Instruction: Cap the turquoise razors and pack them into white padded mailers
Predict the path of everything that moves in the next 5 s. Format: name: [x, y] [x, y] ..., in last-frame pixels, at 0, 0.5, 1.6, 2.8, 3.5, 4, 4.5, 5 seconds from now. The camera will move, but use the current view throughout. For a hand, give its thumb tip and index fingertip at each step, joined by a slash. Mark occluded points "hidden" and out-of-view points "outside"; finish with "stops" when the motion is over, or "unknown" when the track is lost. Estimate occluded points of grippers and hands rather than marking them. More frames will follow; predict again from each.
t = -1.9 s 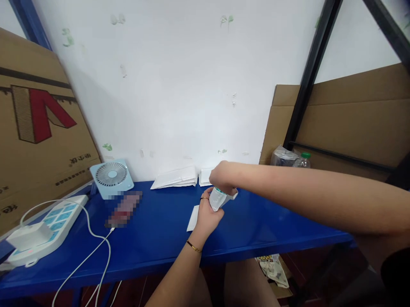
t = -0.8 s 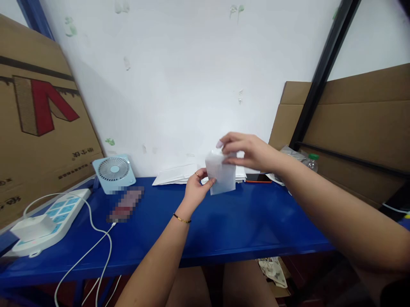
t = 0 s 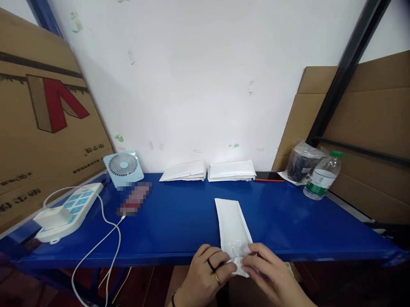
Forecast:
white padded mailer: [233, 233] [218, 188] [229, 165] [232, 168] stops
white padded mailer: [184, 170] [184, 170] [184, 170] [219, 175] [194, 178] [191, 168] [162, 180] [178, 187]
bunch of turquoise razors: hidden hidden hidden [244, 213] [230, 201] [226, 202] [224, 202] [243, 201]
left hand: [229, 269]/[239, 266] [234, 229]/[236, 215] [193, 176]/[195, 177] [225, 167]/[219, 161] [197, 173]/[193, 168] [195, 163]/[190, 158] [146, 175]/[155, 167] [164, 179]/[174, 172]
right hand: [249, 272]/[242, 265] [239, 178]/[239, 182] [248, 158]/[249, 159] [242, 197]/[236, 197] [242, 185]/[244, 195] [230, 192]/[229, 192] [224, 194]/[222, 193] [206, 200]/[207, 197]

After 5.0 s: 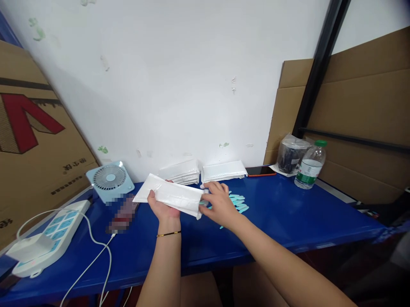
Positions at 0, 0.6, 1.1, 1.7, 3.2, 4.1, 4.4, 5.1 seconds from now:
white padded mailer: [170, 195] [166, 189] [164, 222] [160, 225] stops
bunch of turquoise razors: [236, 203] [220, 202] [226, 203] stops
turquoise razor: hidden hidden [221, 193] [225, 181] [218, 180] stops
left hand: [153, 190]/[163, 181] [179, 194]/[174, 178] [184, 224]/[187, 211] [213, 191]/[214, 193] [216, 198]/[214, 199] [211, 196]/[210, 198] [217, 202]/[213, 201] [217, 199]/[213, 195]
right hand: [198, 207]/[199, 203] [233, 204]/[233, 203] [229, 194]/[229, 192] [232, 189]/[232, 189] [237, 198]/[238, 198] [239, 195]/[240, 194] [236, 198]/[236, 196] [240, 198]/[241, 194]

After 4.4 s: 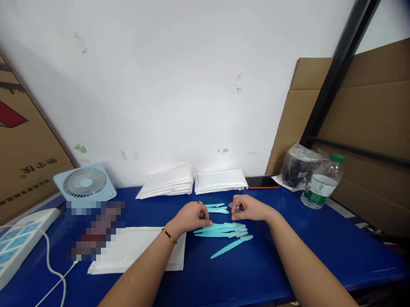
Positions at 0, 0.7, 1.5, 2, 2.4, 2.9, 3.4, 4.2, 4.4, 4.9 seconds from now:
left hand: [211, 223]/[206, 220] [211, 218]/[206, 212] [212, 225]/[209, 221] [212, 222]/[209, 224] [207, 217]/[205, 216] [214, 230]/[211, 231] [216, 234]/[213, 229] [206, 215]/[203, 216] [206, 215]/[203, 214] [212, 226]/[207, 225]
right hand: [234, 219]/[234, 215] [239, 219]/[240, 213] [242, 225]/[242, 221] [232, 224]/[233, 221] [242, 212]/[243, 210] [243, 233]/[241, 228] [242, 217]/[243, 216] [240, 217]/[244, 216] [242, 210]/[243, 209] [236, 229]/[238, 227]

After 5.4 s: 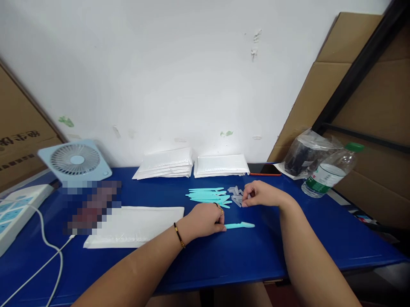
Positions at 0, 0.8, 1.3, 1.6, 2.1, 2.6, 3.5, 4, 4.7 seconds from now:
bunch of turquoise razors: [209, 196] [217, 202] [220, 211] [215, 212] stops
turquoise razor: [233, 226] [225, 217] [224, 222] stops
turquoise razor: hidden hidden hidden hidden hidden hidden [209, 199] [212, 199] [211, 182]
clear razor cap: hidden hidden hidden [233, 182] [232, 177] [226, 178] [228, 189] [229, 189] [228, 178]
left hand: [227, 230]/[222, 225] [227, 224]/[223, 197] [213, 200]/[212, 190] [202, 193]/[204, 193] [201, 186]/[202, 189] [201, 185]/[202, 190] [199, 187]/[201, 187] [205, 198]/[204, 200] [200, 185]/[201, 187]
right hand: [244, 207]/[245, 205] [238, 188]/[238, 188] [242, 189]/[238, 189] [238, 183]/[233, 182] [233, 178]/[231, 178] [231, 176]/[231, 180] [231, 186]/[229, 186] [232, 189]/[233, 190] [234, 175]/[233, 179]

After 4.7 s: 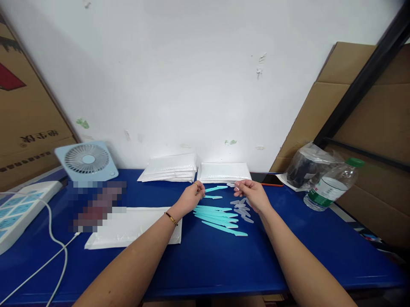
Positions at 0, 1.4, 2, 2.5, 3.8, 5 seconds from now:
turquoise razor: [214, 208] [216, 203] [216, 203] [217, 199] hidden hidden
left hand: [204, 191]/[204, 193] [206, 202]/[205, 206] [205, 200]/[204, 204] [212, 212]/[211, 209] [208, 202]/[208, 203] [210, 199]/[208, 204]
right hand: [237, 182]/[236, 186] [238, 204]/[234, 205] [230, 204]/[227, 205] [240, 210]/[238, 209] [228, 204]/[227, 204] [245, 207]/[242, 206]

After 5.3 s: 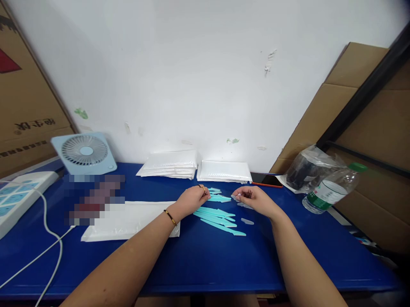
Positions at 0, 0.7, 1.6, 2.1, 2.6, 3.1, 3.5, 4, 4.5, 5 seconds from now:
turquoise razor: hidden hidden hidden hidden hidden [218, 209] [219, 203] [217, 200] hidden hidden
turquoise razor: hidden hidden hidden hidden hidden hidden hidden hidden [219, 213] [217, 203]
left hand: [209, 196]/[207, 200] [211, 201]/[209, 199] [211, 200]/[208, 205] [211, 200]/[208, 204] [208, 197]/[208, 196] [209, 206]/[207, 207] [210, 200]/[207, 202] [212, 198]/[210, 198] [209, 209]/[207, 211] [207, 196]/[205, 198]
right hand: [237, 197]/[233, 197] [242, 212]/[240, 207] [238, 208]/[239, 208] [237, 208]/[238, 208] [241, 198]/[239, 197] [249, 208]/[246, 208] [236, 207]/[237, 208] [230, 200]/[229, 203] [245, 205]/[244, 204] [239, 203]/[238, 205]

